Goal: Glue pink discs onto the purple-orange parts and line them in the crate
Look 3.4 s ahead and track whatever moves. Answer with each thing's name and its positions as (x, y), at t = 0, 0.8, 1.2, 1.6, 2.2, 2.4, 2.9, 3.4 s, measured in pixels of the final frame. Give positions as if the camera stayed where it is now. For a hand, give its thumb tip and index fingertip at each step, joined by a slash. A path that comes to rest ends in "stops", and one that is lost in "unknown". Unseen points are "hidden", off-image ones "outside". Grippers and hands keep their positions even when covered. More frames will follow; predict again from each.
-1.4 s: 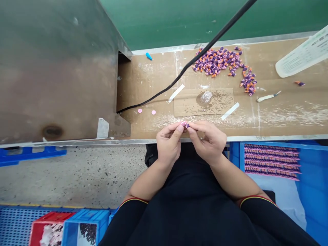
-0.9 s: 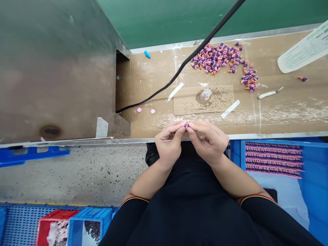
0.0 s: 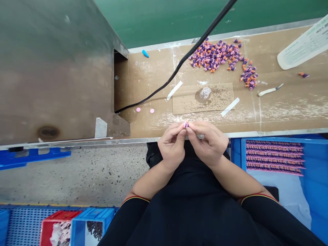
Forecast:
purple-orange part with pink disc: (187, 126) (205, 120) (225, 119) (326, 172) (305, 173) (305, 171) (301, 172) (301, 171)
left hand: (185, 130)/(185, 126) (172, 120)/(175, 118) (189, 116)/(189, 114) (217, 123)/(215, 120) (220, 121)/(215, 121) (218, 122)/(215, 120) (212, 122)/(224, 116) (210, 122)/(221, 117)
right hand: (188, 129)/(187, 128) (213, 119)/(204, 115) (228, 121)/(225, 119) (327, 176)/(319, 171) (309, 176)/(305, 172) (305, 174)/(304, 171) (300, 171)/(302, 170) (295, 168)/(299, 170)

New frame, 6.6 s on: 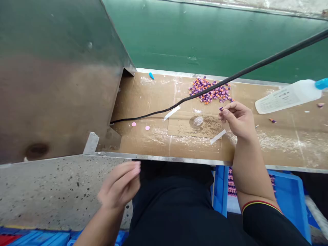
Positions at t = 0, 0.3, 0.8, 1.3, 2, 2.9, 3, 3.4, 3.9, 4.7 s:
purple-orange part: (221, 109) (215, 113) (212, 117) (273, 127) (270, 125) stops
purple-orange part: hidden hidden hidden hidden (237, 116) (207, 114) (204, 117) (201, 118) (198, 118) (185, 142)
pink disc: (139, 164) (179, 143) (178, 139) (180, 141) (180, 141) (177, 143) (177, 142) (176, 142) (173, 140) (178, 138)
left hand: (142, 164)/(138, 163) (177, 145)/(181, 143) (178, 140)/(181, 138) (178, 140)/(180, 139) (179, 140)/(180, 139) (176, 140)/(179, 140) (177, 141)/(179, 140) (176, 140)/(180, 139) (170, 139)/(176, 138) (179, 140)/(180, 137)
right hand: (221, 111)/(221, 113) (211, 114)/(214, 112) (210, 119)/(212, 117) (271, 128)/(271, 128) (236, 119)/(234, 115) (207, 115)/(207, 114) (206, 117)/(206, 117) (202, 118)/(199, 120) (201, 117)/(197, 120) (185, 144)/(186, 143)

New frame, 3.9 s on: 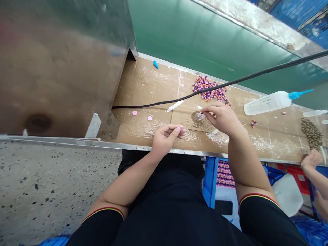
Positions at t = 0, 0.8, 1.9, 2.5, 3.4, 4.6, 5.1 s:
purple-orange part: (201, 113) (194, 133) (188, 136) (189, 137) (210, 139) (246, 201) (209, 187)
pink disc: (182, 130) (186, 129) (183, 135) (187, 136) (208, 141) (245, 202) (208, 187)
left hand: (182, 128)/(182, 129) (187, 131)/(187, 128) (184, 136)/(182, 134) (188, 140)/(188, 137) (182, 131)/(183, 127) (210, 141)/(205, 138) (217, 141)/(212, 137)
right hand: (204, 112)/(200, 115) (196, 133)/(194, 134) (188, 139)/(188, 137) (188, 141)/(187, 141) (211, 141)/(206, 143) (246, 200)/(243, 198) (209, 190)/(208, 188)

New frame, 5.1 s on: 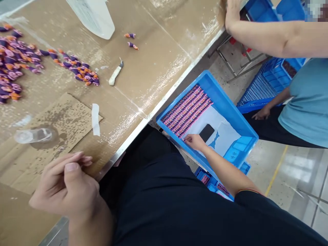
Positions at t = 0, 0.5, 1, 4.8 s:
purple-orange part: (184, 140) (200, 122) (210, 106) hidden
pink disc: (184, 141) (200, 124) (210, 108) hidden
right hand: (186, 142)/(184, 141) (199, 122)/(197, 122) (208, 100)/(209, 105) unknown

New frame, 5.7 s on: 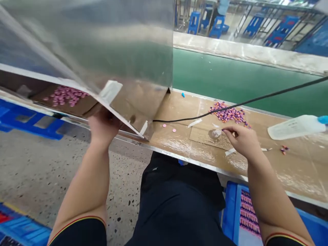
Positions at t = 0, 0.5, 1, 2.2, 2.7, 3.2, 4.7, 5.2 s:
purple-orange part: (222, 130) (220, 131) (216, 132) (197, 138) (198, 139) (200, 139) (198, 137) (196, 138)
pink disc: hidden (142, 157) (190, 141) (195, 136) stops
right hand: (225, 130)/(222, 132) (221, 131)/(219, 132) (219, 132)/(218, 133) (199, 140)/(197, 138) (198, 140)/(196, 138) (200, 140)/(199, 138) (199, 139)/(197, 137) (197, 139)/(194, 137)

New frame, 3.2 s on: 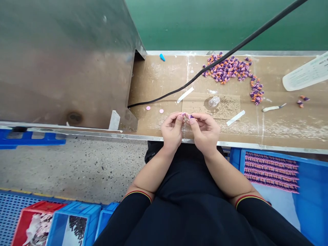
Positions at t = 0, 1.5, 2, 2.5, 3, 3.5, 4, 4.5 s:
purple-orange part: (190, 117) (188, 115) (185, 116) (186, 117) (201, 117) (202, 124) (200, 126) (209, 123)
pink disc: (184, 115) (183, 114) (183, 115) (185, 116) (198, 116) (200, 123) (198, 125) (207, 123)
left hand: (182, 115)/(183, 115) (181, 114)/(183, 116) (180, 115)/(183, 116) (183, 118)/(187, 116) (182, 118)/(187, 116) (198, 131)/(199, 121) (196, 134)/(200, 124) (191, 130)/(194, 119)
right hand: (191, 119)/(190, 116) (190, 117)/(187, 116) (187, 117)/(183, 116) (187, 118)/(184, 117) (200, 118)/(197, 117) (204, 124)/(199, 124) (201, 128)/(196, 125) (211, 125)/(205, 125)

